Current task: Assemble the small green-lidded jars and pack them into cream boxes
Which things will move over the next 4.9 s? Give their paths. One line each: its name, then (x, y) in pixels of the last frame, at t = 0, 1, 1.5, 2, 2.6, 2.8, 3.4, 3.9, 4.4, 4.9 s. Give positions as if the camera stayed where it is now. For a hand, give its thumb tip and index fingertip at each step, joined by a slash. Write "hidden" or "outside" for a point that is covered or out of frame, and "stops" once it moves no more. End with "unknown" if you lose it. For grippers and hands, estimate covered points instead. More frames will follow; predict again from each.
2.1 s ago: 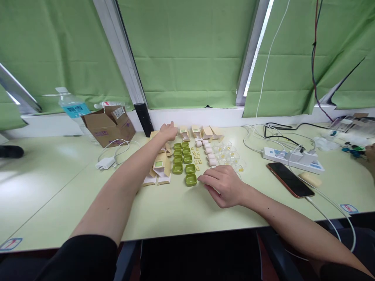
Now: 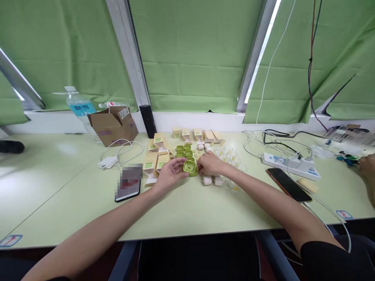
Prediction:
green square jar lid: (189, 166) (193, 172) (194, 174) (194, 175) (193, 175) (194, 175) (193, 171) stops
small yellow ring handle: hidden (195, 170) hidden hidden hidden hidden hidden hidden (187, 167) (188, 170)
left hand: (191, 174)/(187, 161) (192, 178)/(197, 164) (194, 179)/(199, 166) (195, 181)/(198, 167) (196, 181)/(199, 167) (194, 180)/(199, 166) (194, 177)/(193, 164) (193, 169)/(190, 170) (189, 166)/(188, 170) (190, 173)/(196, 165)
right hand: (202, 173)/(202, 173) (200, 170)/(195, 173) (199, 169)/(197, 175) (199, 169)/(198, 177) (197, 172)/(196, 179) (195, 175)/(196, 179) (194, 178)/(191, 165) (195, 177)/(194, 173) (196, 174)/(199, 171) (197, 176)/(193, 175)

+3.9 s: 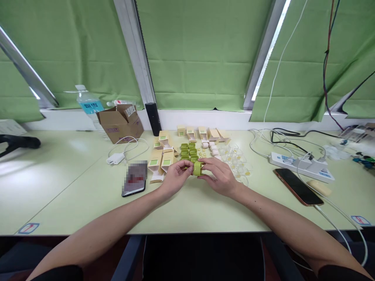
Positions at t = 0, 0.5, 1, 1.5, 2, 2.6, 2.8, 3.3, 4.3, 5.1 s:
green square jar lid: (197, 168) (197, 166) (198, 169) (198, 172) (198, 171) (197, 169) (198, 169) (191, 159) (193, 162) (195, 166)
small yellow ring handle: hidden (191, 165) (192, 167) hidden hidden hidden hidden (184, 158) (185, 163) (187, 168)
pale pink cylindrical insert: (211, 179) (211, 179) (211, 179) (211, 179) (211, 179) (211, 179) (211, 179) (211, 179) (203, 161) (201, 166)
left hand: (197, 167)/(194, 168) (193, 164)/(193, 168) (195, 171)/(200, 163) (193, 173)/(202, 166) (194, 172)/(203, 165) (194, 171)/(202, 165) (194, 171)/(202, 165) (188, 161)/(190, 153) (192, 164)/(190, 156) (197, 171)/(197, 161)
right hand: (199, 175)/(199, 171) (200, 172)/(203, 169) (201, 174)/(198, 173) (201, 176)/(193, 174) (200, 175)/(196, 176) (200, 176)/(195, 172) (199, 175)/(194, 173) (214, 162)/(213, 160) (202, 162)/(200, 161) (196, 168)/(197, 169)

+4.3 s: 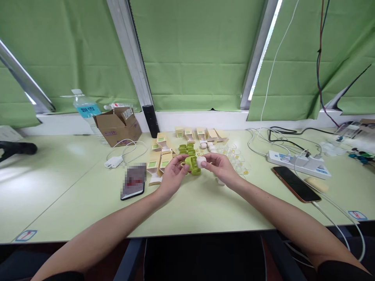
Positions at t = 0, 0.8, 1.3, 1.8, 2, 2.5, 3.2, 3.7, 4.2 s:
green square jar lid: (192, 163) (193, 167) (190, 167) (191, 167) (191, 166) (190, 167) (189, 169) (190, 168) (185, 157)
pale pink cylindrical insert: (201, 162) (199, 166) (196, 168) (196, 172) (196, 173) (193, 171) (192, 172) (194, 170) (191, 157)
left hand: (190, 164)/(188, 157) (195, 172)/(195, 162) (195, 175)/(191, 158) (195, 171)/(200, 164) (196, 171)/(201, 166) (197, 172)/(200, 163) (195, 173)/(198, 168) (195, 176)/(199, 168) (186, 163)/(184, 151)
right hand: (200, 162)/(198, 162) (195, 169)/(196, 170) (193, 169)/(191, 174) (195, 177)/(194, 166) (195, 177)/(192, 168) (197, 174)/(191, 169) (196, 175)/(190, 167) (197, 174)/(191, 167) (224, 160)/(220, 161)

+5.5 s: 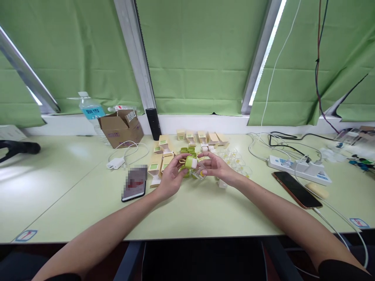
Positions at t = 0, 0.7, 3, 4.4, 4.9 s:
green square jar lid: (189, 162) (197, 173) (204, 192) stops
small yellow ring handle: (182, 162) hidden (204, 188) stops
pale pink cylindrical insert: (194, 163) (201, 177) hidden hidden hidden
clear plastic jar: (200, 173) (202, 178) (204, 199) stops
cream box with green label: (190, 137) (190, 137) (190, 135) (199, 156) (198, 160)
left hand: (189, 169)/(189, 156) (193, 177)/(202, 167) (196, 138)/(193, 135) (193, 170)/(194, 158) (195, 172)/(195, 157)
right hand: (201, 174)/(198, 158) (201, 179)/(198, 162) (218, 181)/(216, 179) (205, 167)/(201, 159) (208, 171)/(201, 160)

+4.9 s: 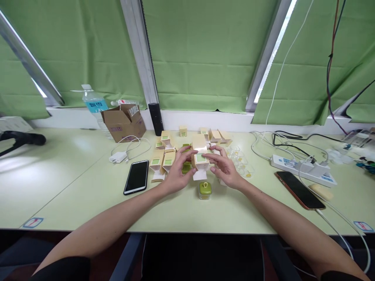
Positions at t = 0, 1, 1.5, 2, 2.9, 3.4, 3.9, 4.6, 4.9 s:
left hand: (196, 169)/(198, 153) (196, 168)/(198, 154) (202, 184)/(197, 149) (197, 171)/(196, 153) (198, 171)/(194, 156) (199, 172)/(195, 157) (200, 173)/(194, 158) (201, 172)/(193, 159) (197, 166)/(190, 159)
right hand: (210, 168)/(203, 157) (206, 168)/(202, 157) (209, 164)/(204, 156) (207, 167)/(201, 159) (202, 173)/(200, 160) (204, 171)/(200, 159) (204, 172)/(200, 161) (204, 172)/(199, 162) (203, 179)/(192, 167)

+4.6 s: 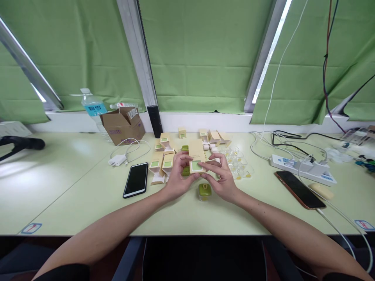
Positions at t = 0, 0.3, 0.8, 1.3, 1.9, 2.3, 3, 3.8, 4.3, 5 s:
green square jar lid: (204, 190) (204, 190) (204, 189) (224, 172) (225, 158) (215, 167) (206, 173) (200, 179) (201, 181) hidden
small yellow ring handle: (205, 187) (210, 182) (218, 174) (227, 166) (231, 153) (220, 163) (207, 170) (204, 176) (202, 180) hidden
clear plastic jar: (204, 197) (204, 197) (204, 197) (221, 179) (218, 163) (208, 173) (202, 178) hidden hidden hidden
cream box with green label: (197, 158) (194, 156) (190, 156) (199, 176) (203, 182) stops
left hand: (201, 173)/(192, 161) (196, 167)/(189, 161) (190, 160)/(181, 146) (192, 178)/(202, 162) (202, 182)/(196, 168) unknown
right hand: (204, 174)/(198, 164) (203, 181)/(191, 169) (203, 192)/(204, 181) (222, 183)/(216, 173) (223, 169)/(219, 152) (214, 178)/(208, 161) (206, 181)/(204, 170) (205, 176)/(202, 180) (206, 173)/(203, 176) (207, 178)/(204, 167)

